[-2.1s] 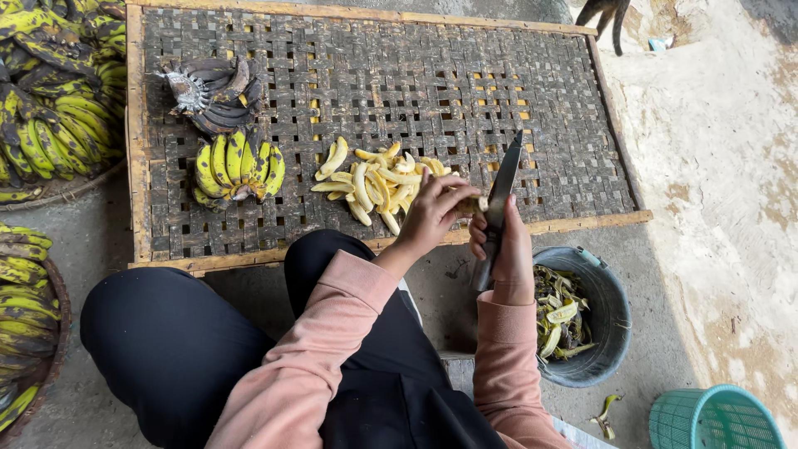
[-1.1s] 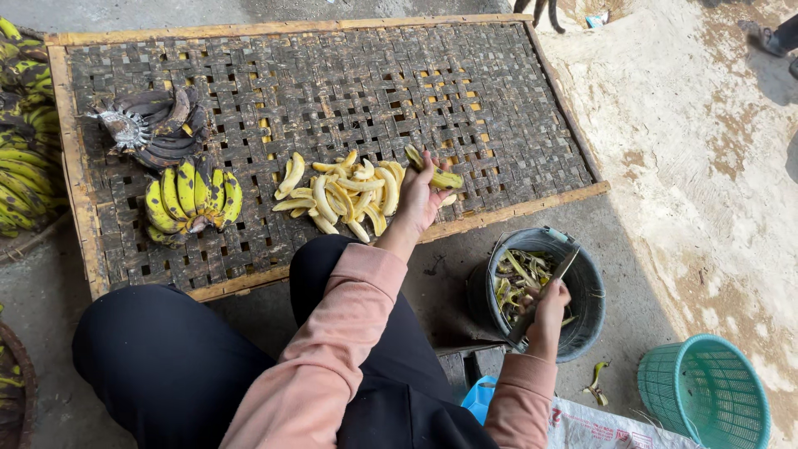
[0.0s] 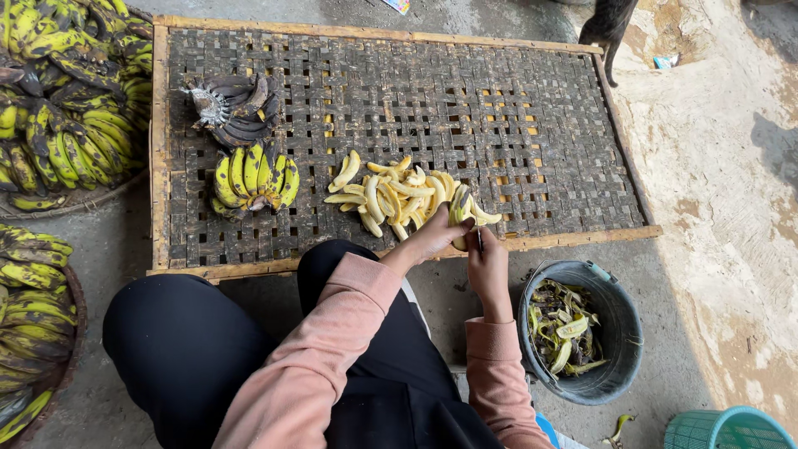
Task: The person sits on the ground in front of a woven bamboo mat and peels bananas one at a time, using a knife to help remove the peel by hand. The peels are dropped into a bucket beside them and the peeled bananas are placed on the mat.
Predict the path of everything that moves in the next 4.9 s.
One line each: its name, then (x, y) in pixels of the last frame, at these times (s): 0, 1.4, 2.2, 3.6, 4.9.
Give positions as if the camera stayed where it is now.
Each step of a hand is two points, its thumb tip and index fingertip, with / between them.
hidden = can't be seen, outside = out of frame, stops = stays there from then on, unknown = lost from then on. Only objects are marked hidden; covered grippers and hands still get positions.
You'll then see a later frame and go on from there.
kitchen knife: (480, 239) (505, 221) (524, 222) (389, 197) (387, 181)
small banana: (461, 212) (469, 220) (493, 212) (379, 186) (382, 183)
left hand: (473, 222)/(468, 211) (456, 195)/(460, 198) (490, 227)/(493, 217) (353, 151)/(370, 147) (373, 152)/(385, 145)
right hand: (471, 235)/(471, 237) (490, 215)/(486, 220) (510, 211)/(503, 215) (398, 230)/(394, 199) (389, 192)/(389, 163)

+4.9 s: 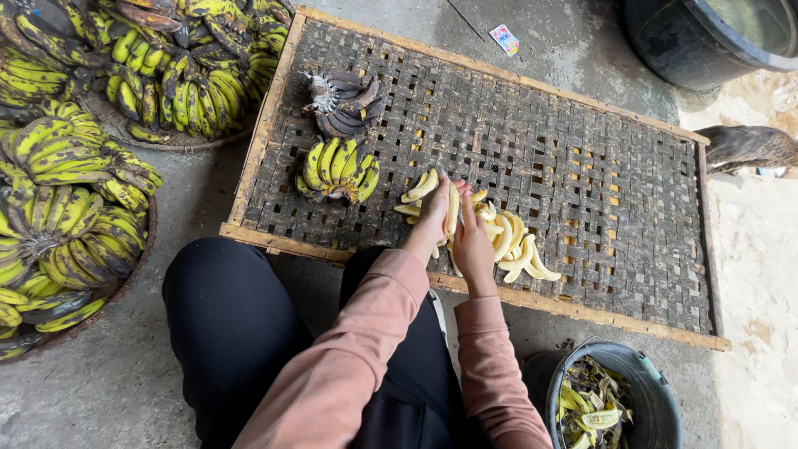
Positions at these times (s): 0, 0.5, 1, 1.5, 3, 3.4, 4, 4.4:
kitchen knife: (458, 210) (490, 215) (498, 213) (467, 221) (640, 427) (640, 381) (586, 347) (551, 253)
small banana: (451, 210) (466, 228) (474, 231) (465, 207) hidden hidden hidden hidden
small banana: hidden hidden hidden hidden hidden hidden (488, 167) (532, 269)
left hand: (452, 176)/(467, 173) (481, 180)/(501, 182) (489, 182)/(500, 186) (460, 170)/(485, 168) (341, 146)/(303, 131) (333, 183)/(304, 171) (496, 169)/(489, 168) (540, 244)/(550, 228)
right hand: (457, 221)/(466, 192) (473, 204)/(481, 202) (478, 207)/(482, 202) (474, 235)/(488, 201) (631, 432)/outside (630, 388)/(676, 399) (606, 326)/(642, 310) (553, 273)/(581, 245)

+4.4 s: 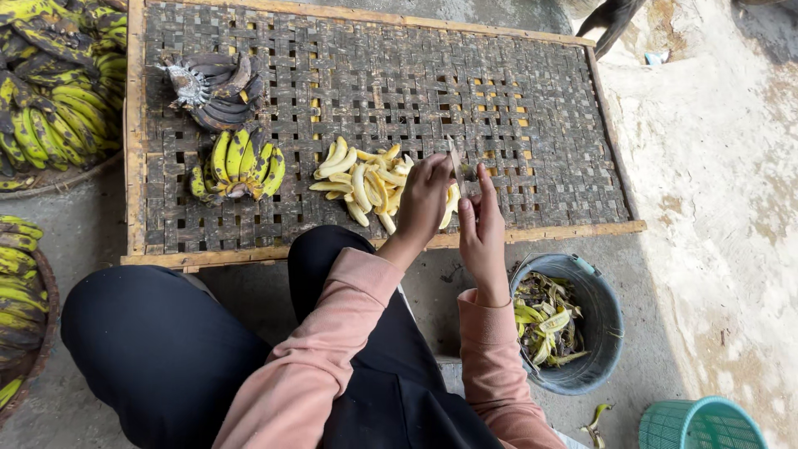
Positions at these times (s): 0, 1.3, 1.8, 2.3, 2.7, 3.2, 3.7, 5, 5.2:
kitchen knife: (460, 181) (487, 235) (618, 282) (531, 245) (532, 251) (597, 314) (426, 232) (448, 190) (502, 187)
small banana: (450, 202) (454, 197) (490, 221) (501, 234) (477, 225) (459, 227) (416, 202) (403, 211) (405, 197)
left hand: (452, 176)/(455, 157) (459, 199)/(467, 197) (482, 221)/(490, 220) (490, 232)/(491, 224) (488, 223)/(491, 221) (461, 203)/(473, 201) (383, 175)/(402, 165) (424, 182)/(434, 176) (423, 168)/(432, 157)
right hand: (466, 199)/(485, 165) (473, 224)/(480, 220) (607, 277)/(613, 273) (506, 237)/(515, 229) (500, 248)/(503, 246) (582, 298)/(616, 292) (435, 255)/(433, 226) (441, 196)/(448, 166) (499, 198)/(517, 178)

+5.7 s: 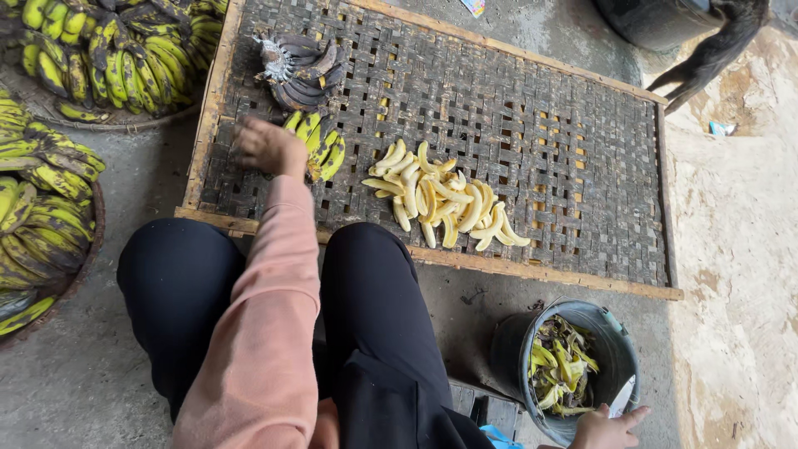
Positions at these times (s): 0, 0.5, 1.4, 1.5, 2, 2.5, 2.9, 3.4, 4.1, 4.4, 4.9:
kitchen knife: (618, 403) (599, 322) (535, 239) (524, 242) (514, 229) (512, 226) (521, 223) (563, 255) (522, 281) (518, 264) (602, 354)
small banana: hidden (236, 130) (514, 245) (515, 243) (516, 233) (517, 223) (524, 227) (516, 216) (512, 240) (514, 250) (515, 243)
left hand: (288, 127)/(241, 121) (254, 140)/(224, 138) (521, 257)/(521, 237) (512, 242)/(517, 221) (504, 234)/(513, 212) (499, 225)/(515, 203) (508, 228)/(524, 212) (513, 222)/(523, 200) (508, 216)/(516, 230) (517, 229)/(520, 244) (511, 227)/(523, 233)
right hand: (605, 403)/(656, 408) (585, 331)/(630, 328) (534, 259)/(557, 229) (527, 260)/(546, 233) (514, 249)/(532, 223) (511, 249)/(528, 224) (518, 246)/(534, 225) (579, 256)/(554, 255) (524, 303)/(561, 267) (524, 284)/(537, 251) (601, 352)/(631, 353)

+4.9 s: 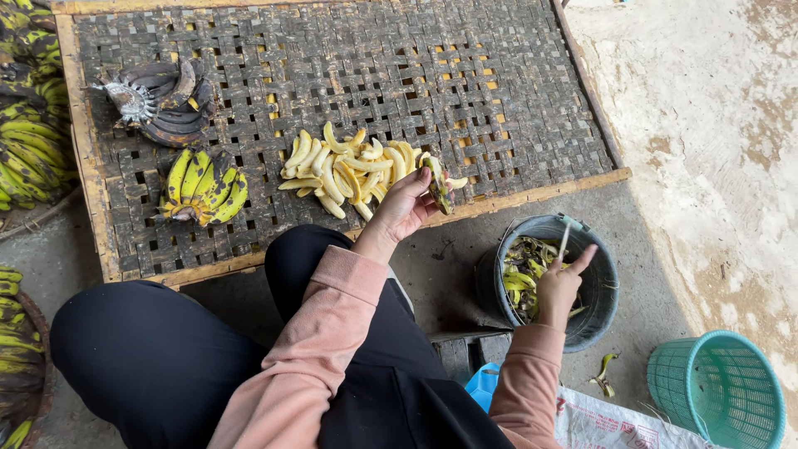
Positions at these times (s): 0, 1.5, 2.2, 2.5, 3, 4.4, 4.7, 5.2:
kitchen knife: (561, 252) (490, 177) (525, 231) (500, 222) (522, 234) (373, 179) (357, 164) (415, 141)
small banana: (436, 182) (454, 191) (453, 199) (450, 200) (459, 184) (375, 183) (365, 175) hidden
left hand: (426, 169)/(441, 170) (447, 179)/(454, 177) (455, 188)/(459, 178) (452, 196)/(462, 188) (450, 191)/(447, 163) (363, 154)/(372, 151) (349, 147)/(361, 139) (234, 138)/(162, 119)
right hand: (559, 250)/(587, 241) (467, 179)/(464, 181) (497, 242)/(514, 230) (487, 218)/(487, 214) (516, 231)/(514, 216) (381, 200)/(376, 172) (374, 192)/(368, 157) (421, 156)/(417, 112)

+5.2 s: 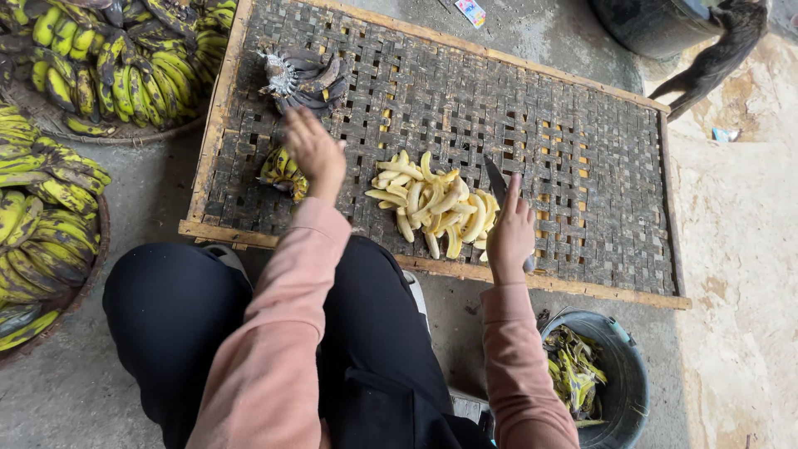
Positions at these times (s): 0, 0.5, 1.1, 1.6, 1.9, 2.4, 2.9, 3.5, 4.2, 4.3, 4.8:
kitchen knife: (504, 200) (510, 232) (543, 261) (543, 251) (531, 256) (565, 325) (535, 312) (664, 379) (561, 293) (556, 293) (623, 370)
small banana: hidden hidden (295, 107) (525, 251) (518, 252) (501, 231) (508, 257) (527, 283) (519, 284) (514, 290) (486, 263)
yellow-green banana bunch: (284, 172) (306, 170) (307, 182) stops
left hand: (345, 136)/(296, 98) (278, 147)/(272, 152) (305, 97)/(287, 88) (517, 249)/(534, 227) (514, 253)/(530, 236) (496, 231)/(498, 206) (511, 254)/(507, 240) (523, 280)/(536, 285) (518, 274)/(517, 275) (520, 276)/(525, 279) (489, 233)/(504, 230)
right hand: (503, 214)/(519, 175) (502, 252)/(529, 226) (530, 278)/(559, 261) (539, 273)/(571, 242) (527, 274)/(553, 248) (594, 322)/(562, 323) (513, 304)/(545, 293) (644, 363)/(645, 364) (544, 285)/(537, 286) (542, 287)/(535, 289) (626, 359)/(650, 358)

